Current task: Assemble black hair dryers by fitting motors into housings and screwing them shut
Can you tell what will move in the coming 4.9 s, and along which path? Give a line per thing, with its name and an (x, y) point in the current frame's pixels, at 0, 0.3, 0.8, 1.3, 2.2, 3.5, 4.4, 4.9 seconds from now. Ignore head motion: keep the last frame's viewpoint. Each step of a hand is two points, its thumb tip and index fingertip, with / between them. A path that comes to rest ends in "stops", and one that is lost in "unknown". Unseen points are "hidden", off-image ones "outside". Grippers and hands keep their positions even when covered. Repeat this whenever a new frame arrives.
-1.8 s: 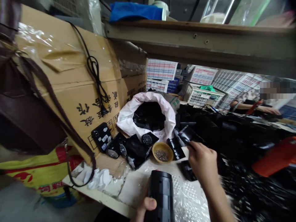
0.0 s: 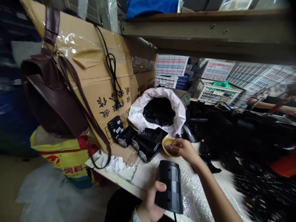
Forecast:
black cylindrical housing with cord: (169, 186) (171, 188) (173, 189) (170, 190) (164, 191) (165, 183) (163, 182) (164, 178)
left hand: (164, 184)/(170, 169) (166, 188)/(170, 165) (170, 191)/(170, 164) (163, 189)/(173, 166) (155, 187)/(170, 174) (158, 179)/(168, 167) (155, 177)/(167, 169) (158, 174)/(167, 166)
right hand: (171, 148)/(171, 149) (175, 170)/(179, 172) (173, 176)/(178, 173) (172, 150)/(173, 152) (176, 176)/(181, 183) (174, 146)/(173, 147) (174, 164)/(175, 163) (170, 147)/(170, 148)

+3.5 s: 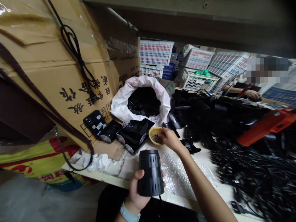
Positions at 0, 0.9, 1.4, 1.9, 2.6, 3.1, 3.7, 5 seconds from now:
black cylindrical housing with cord: (151, 173) (148, 172) (149, 168) (151, 167) (150, 166) (154, 168) (156, 176) (156, 173)
orange electric screwdriver: (265, 127) (265, 127) (265, 127) (265, 127) (265, 127) (268, 123) (227, 144) (245, 164)
left hand: (143, 170)/(153, 156) (140, 169)/(153, 159) (143, 165)/(152, 156) (146, 163)/(154, 159) (149, 163)/(151, 165) (152, 167)/(152, 152) (155, 173)/(154, 156) (156, 167)/(159, 163)
right hand: (160, 135)/(159, 136) (159, 153)/(161, 151) (156, 137)/(156, 138) (160, 138)/(159, 139) (152, 181)/(152, 178) (238, 119)/(267, 121) (193, 140)/(195, 140) (210, 159)/(211, 158)

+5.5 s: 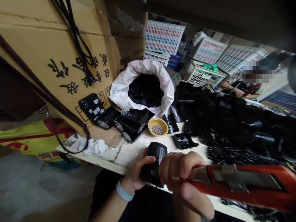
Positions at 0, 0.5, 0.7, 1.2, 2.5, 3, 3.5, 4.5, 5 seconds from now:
black cylindrical housing with cord: (152, 161) (152, 160) (148, 163) (151, 165) (48, 184) (5, 163) (100, 172) (137, 164) (145, 161)
orange electric screwdriver: (236, 183) (211, 149) (267, 150) (233, 148) hidden hidden (218, 189) hidden hidden
right hand: (184, 192)/(187, 180) (172, 174)/(175, 162) (231, 139)/(231, 141) (187, 134)/(193, 142) unknown

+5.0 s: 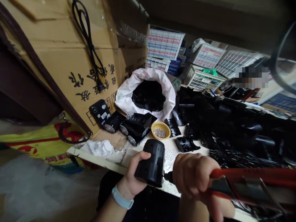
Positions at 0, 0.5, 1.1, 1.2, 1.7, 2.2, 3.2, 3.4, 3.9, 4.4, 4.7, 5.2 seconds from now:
black cylindrical housing with cord: (151, 163) (157, 154) (152, 155) stops
orange electric screwdriver: (247, 187) (256, 155) (136, 119) (131, 120) (119, 124) (119, 125) (122, 126) (123, 127) (127, 126) (129, 127) (139, 124) (132, 127)
crumpled white tissue: (101, 148) (101, 148) (101, 151) (101, 151) (101, 151) (104, 154) (107, 155) (107, 155) (109, 156) stops
left hand: (151, 154)/(160, 157) (161, 150)/(156, 141) (99, 156)/(97, 145) (94, 156)/(92, 144) (90, 150)/(92, 149) (95, 151)/(100, 147) (99, 150)/(103, 148) (100, 151)/(103, 149) (100, 152)/(102, 151) (99, 153)/(101, 153) (99, 152)/(102, 153) (101, 154)/(103, 154)
right hand: (222, 196)/(210, 189) (220, 149)/(216, 146) (115, 122)/(121, 120) (110, 123)/(117, 121) (96, 129)/(105, 126) (95, 130)/(105, 126) (101, 131)/(108, 128) (104, 132)/(109, 128) (107, 131)/(112, 128) (110, 133)/(114, 129) (121, 128)/(124, 125) (111, 133)/(115, 129)

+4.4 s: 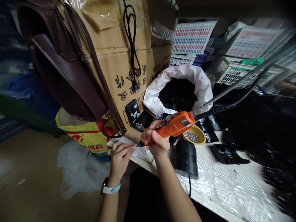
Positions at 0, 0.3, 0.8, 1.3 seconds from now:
orange electric screwdriver: (171, 127) (185, 124) (174, 127) (177, 126)
right hand: (154, 131)/(153, 127) (167, 127)/(165, 124) (155, 131)/(154, 127) (158, 130)/(157, 126)

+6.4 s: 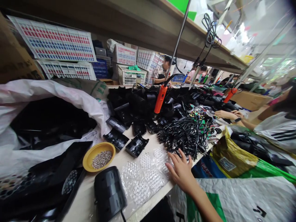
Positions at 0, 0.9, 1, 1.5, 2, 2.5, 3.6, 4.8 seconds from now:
black cylindrical housing with cord: (110, 192) (110, 192) (110, 192) (106, 212) outside outside outside outside
black U-shaped plastic bracket: hidden hidden hidden hidden (83, 126) (85, 136) (117, 191) outside
right hand: (167, 163)/(167, 155) (158, 164)/(156, 161) (145, 166)/(140, 164) (76, 136)/(77, 130) (80, 132)/(86, 129) (85, 148)/(84, 145) (109, 212)/(107, 191) outside

